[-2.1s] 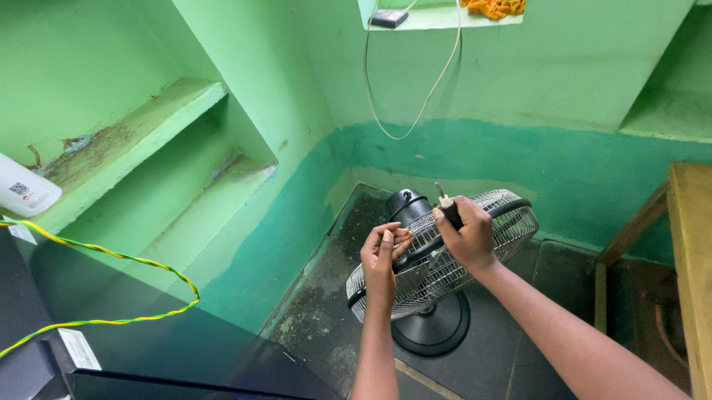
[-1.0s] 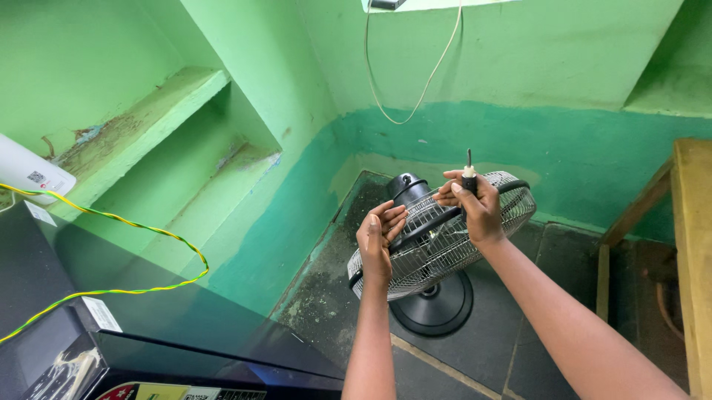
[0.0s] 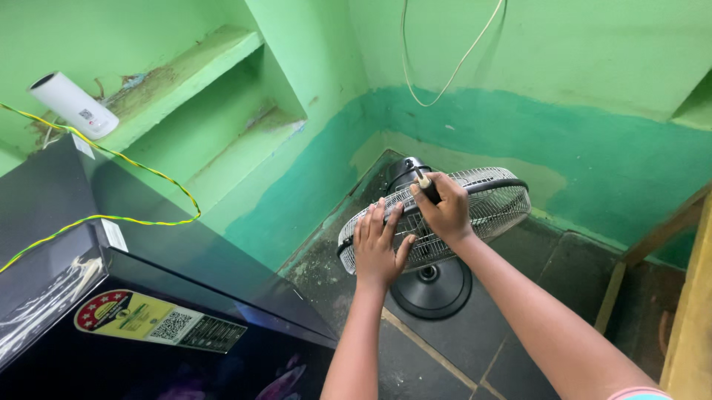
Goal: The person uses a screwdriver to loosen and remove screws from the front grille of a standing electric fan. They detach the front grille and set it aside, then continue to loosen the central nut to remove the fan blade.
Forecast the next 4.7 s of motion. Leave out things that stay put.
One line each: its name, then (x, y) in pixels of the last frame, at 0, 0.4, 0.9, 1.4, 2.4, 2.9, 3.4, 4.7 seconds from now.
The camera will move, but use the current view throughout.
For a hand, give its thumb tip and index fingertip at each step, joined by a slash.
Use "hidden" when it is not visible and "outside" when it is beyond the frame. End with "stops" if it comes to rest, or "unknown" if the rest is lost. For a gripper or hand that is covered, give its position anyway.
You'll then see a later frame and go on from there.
black-handled screwdriver with white collar: (426, 186) (421, 209) (371, 231) (367, 232) (368, 230) (364, 232) (345, 232) (346, 238)
left hand: (413, 237)/(399, 205) (412, 237)/(392, 205) (366, 242)/(364, 225) (364, 241)/(361, 228) (365, 239)/(361, 226) (364, 240)/(362, 231) (365, 239)/(362, 234) (360, 245)/(359, 235)
right hand: (414, 187)/(420, 181) (414, 218)/(420, 190) (386, 237)/(371, 222) (378, 237)/(367, 221) (380, 233)/(370, 220) (371, 237)/(373, 220) (357, 230)/(351, 225) (355, 245)/(354, 237)

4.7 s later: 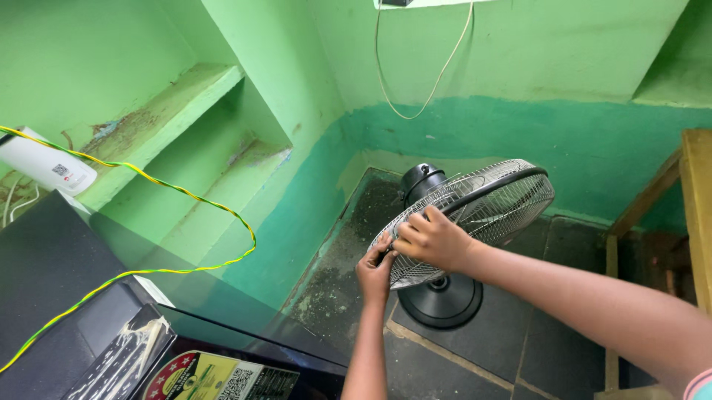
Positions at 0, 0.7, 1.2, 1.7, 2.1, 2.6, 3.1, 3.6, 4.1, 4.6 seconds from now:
black-handled screwdriver with white collar: (396, 244) (402, 235) (397, 240) (395, 249) (398, 226) (407, 229) (404, 226) (415, 222) (401, 227) (401, 226)
left hand: (395, 252)/(391, 242) (398, 253)/(394, 243) (398, 248)/(395, 240) (392, 245)/(392, 233) (402, 237)/(399, 232) (399, 239)/(398, 233) (408, 241)/(393, 218) (407, 236)/(401, 223) (407, 236)/(402, 219) (407, 240)/(398, 214)
right hand: (407, 250)/(406, 241) (410, 243)/(409, 229) (410, 237)/(401, 232) (400, 248)/(399, 246) (408, 230)/(396, 220) (423, 206)/(418, 186) (429, 221)/(407, 211) (424, 213)/(424, 198) (431, 228)/(410, 215) (422, 219)/(418, 205)

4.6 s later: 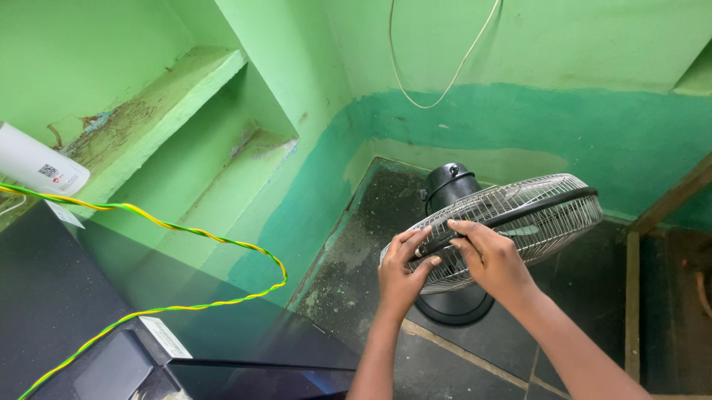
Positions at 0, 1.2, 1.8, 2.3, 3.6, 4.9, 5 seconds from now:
black-handled screwdriver with white collar: (434, 247) (431, 244) (429, 244) (429, 242) (450, 228) (442, 250) (435, 253)
left hand: (439, 260)/(428, 231) (427, 256)/(423, 237) (432, 256)/(421, 240) (428, 273)/(401, 231) (412, 266)/(406, 256) (416, 268)/(410, 262) (416, 266)/(409, 260)
right hand: (458, 240)/(454, 223) (445, 235)/(461, 240) (444, 238)/(453, 227) (451, 247)/(434, 230) (471, 231)/(456, 212) (444, 248)/(461, 239) (444, 246)/(465, 241)

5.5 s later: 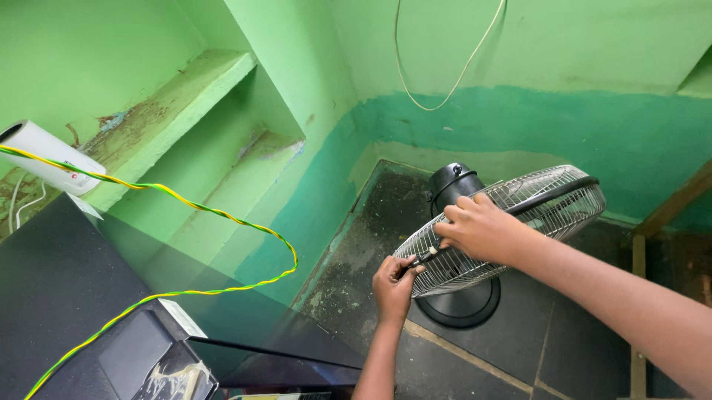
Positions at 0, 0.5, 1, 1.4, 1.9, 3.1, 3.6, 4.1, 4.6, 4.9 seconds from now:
right hand: (444, 246)/(445, 232) (446, 251)/(457, 239) (456, 254)/(453, 252) (443, 249)/(447, 237) (454, 243)/(448, 239) (452, 267)/(452, 261) (444, 256)/(451, 245) (459, 256)/(451, 239) (457, 252)/(446, 239) (444, 261)/(445, 262)

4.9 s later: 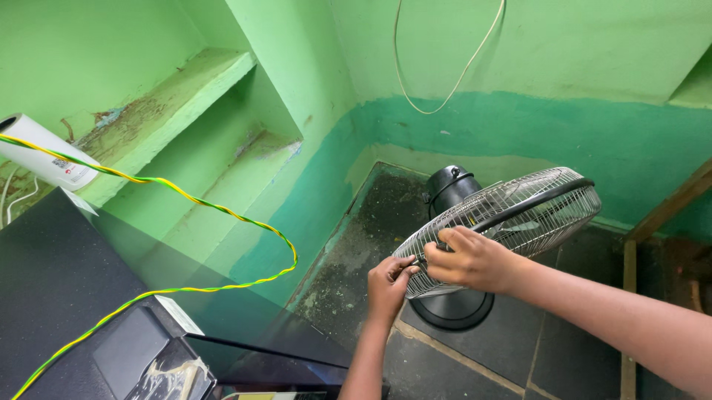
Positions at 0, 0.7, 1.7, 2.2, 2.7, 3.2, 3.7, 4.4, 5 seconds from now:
black-handled screwdriver with white collar: (428, 259) (427, 256) (441, 249) (434, 250) (493, 209) (485, 208) (510, 217) (518, 209) (507, 222)
left hand: (415, 267)/(413, 257) (413, 265)/(411, 256) (414, 265)/(414, 254) (413, 264)/(411, 253) (418, 268)/(415, 259) (431, 274)/(408, 264) (436, 272)/(415, 259) (435, 268)/(416, 255) (431, 276)/(412, 264)
right hand: (439, 259)/(440, 260) (441, 260)/(442, 259) (443, 256)/(446, 241) (452, 258)/(455, 255) (496, 218)/(501, 204) (489, 218)/(500, 206) (506, 225)/(513, 213) (511, 214)/(517, 206) (505, 229)/(511, 213)

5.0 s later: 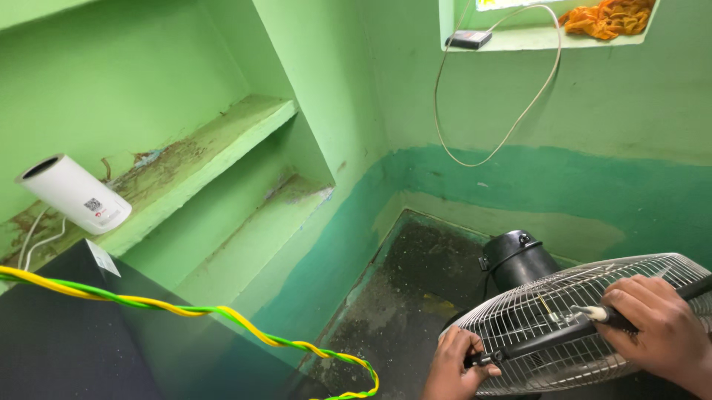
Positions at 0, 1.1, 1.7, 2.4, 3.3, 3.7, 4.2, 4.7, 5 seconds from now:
black-handled screwdriver with white collar: (603, 314) (538, 358) (521, 358) (497, 352) (642, 380) (641, 383) (638, 385) (642, 389) (646, 387)
left hand: (506, 375)/(478, 355) (480, 358)/(469, 352) (479, 361)/(467, 354) (478, 361)/(463, 354) (517, 374)/(496, 346) (560, 345)/(552, 325) (570, 343)/(567, 332) (582, 351)/(562, 339) (579, 355)/(571, 340)
right hand: (599, 323)/(608, 305) (555, 374)/(557, 360) (527, 365)/(530, 350) (503, 358)/(508, 332) (654, 379)/(623, 346) (653, 369)/(626, 361) (652, 367)/(656, 364) (660, 371)/(661, 364) (662, 369)/(648, 360)

